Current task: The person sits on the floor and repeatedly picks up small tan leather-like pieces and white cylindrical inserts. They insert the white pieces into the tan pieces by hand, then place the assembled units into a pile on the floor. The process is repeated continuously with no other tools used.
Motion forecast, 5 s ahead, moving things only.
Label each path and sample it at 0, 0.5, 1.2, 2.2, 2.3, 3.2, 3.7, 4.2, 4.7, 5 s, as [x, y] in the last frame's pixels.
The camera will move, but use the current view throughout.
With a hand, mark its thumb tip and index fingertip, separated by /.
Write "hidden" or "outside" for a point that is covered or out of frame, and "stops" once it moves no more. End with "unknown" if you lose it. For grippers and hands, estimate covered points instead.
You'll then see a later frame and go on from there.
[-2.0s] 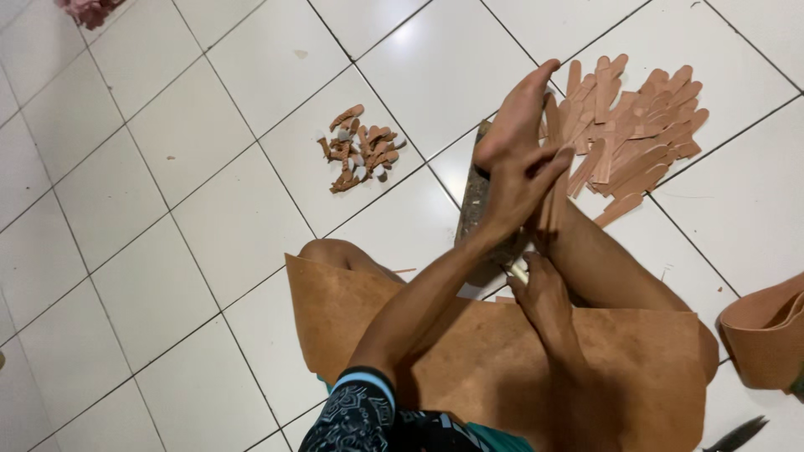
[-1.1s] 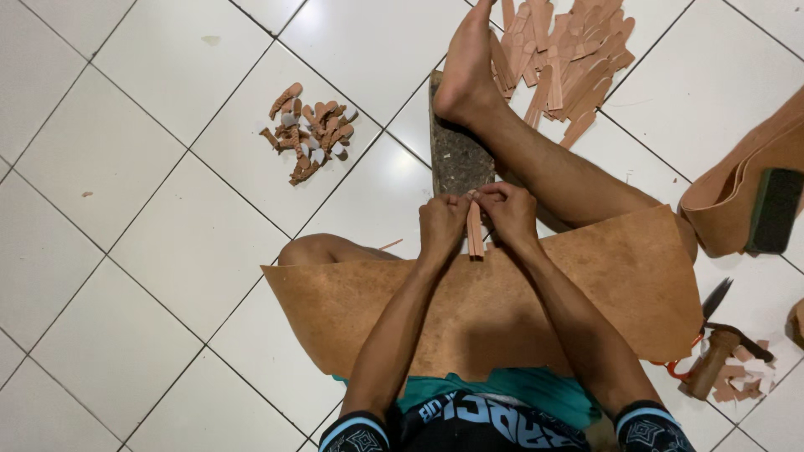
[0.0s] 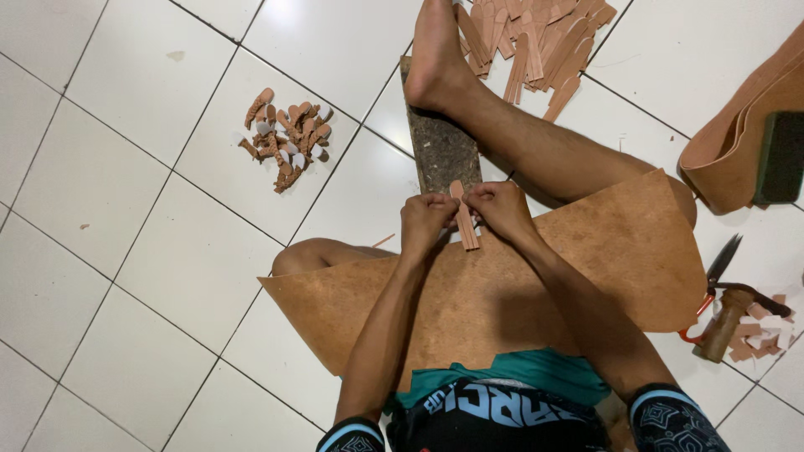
tan slit leather strip with white backing: [464, 216] [463, 214] [458, 210] [458, 208] [458, 207] [457, 196] [457, 193] [463, 201] [457, 203] [457, 195]
right hand: [467, 196]/[468, 201] [468, 196]/[463, 205] [485, 200]/[484, 190] [462, 200]/[468, 197] [461, 201]/[467, 199] [468, 199]/[465, 202] [470, 193]/[471, 190] [468, 194]/[463, 206] [468, 205]/[463, 204] [466, 203]/[468, 202]

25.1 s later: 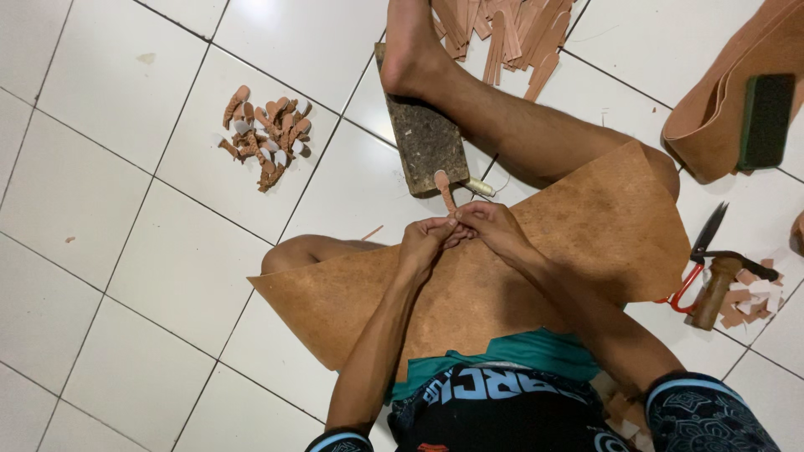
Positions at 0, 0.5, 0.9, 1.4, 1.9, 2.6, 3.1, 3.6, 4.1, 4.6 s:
tan slit leather strip with white backing: [447, 196] [450, 196] [449, 195] [442, 180] [471, 230] [471, 309] [403, 288] [483, 251] [484, 271] [446, 227]
cream thread spool: [480, 187] [480, 187] [480, 187] [480, 187] [480, 187] [480, 187] [479, 189] [553, 223] [524, 250] [526, 269]
left hand: [453, 219]/[456, 224] [444, 185]/[447, 200] [441, 179]/[448, 193] [429, 169]/[440, 174] [465, 237]/[461, 220] [472, 316]/[473, 310] [424, 286]/[424, 283] [502, 256]/[507, 246] [504, 275]/[505, 261] [444, 226]/[450, 217]
right hand: [460, 213]/[454, 216] [462, 212]/[462, 210] [461, 210]/[463, 207] [454, 198]/[457, 195] [483, 237]/[495, 223] [481, 311]/[493, 296] [478, 197]/[475, 176] [555, 225]/[530, 203] [509, 261]/[500, 244] [491, 263]/[487, 252]

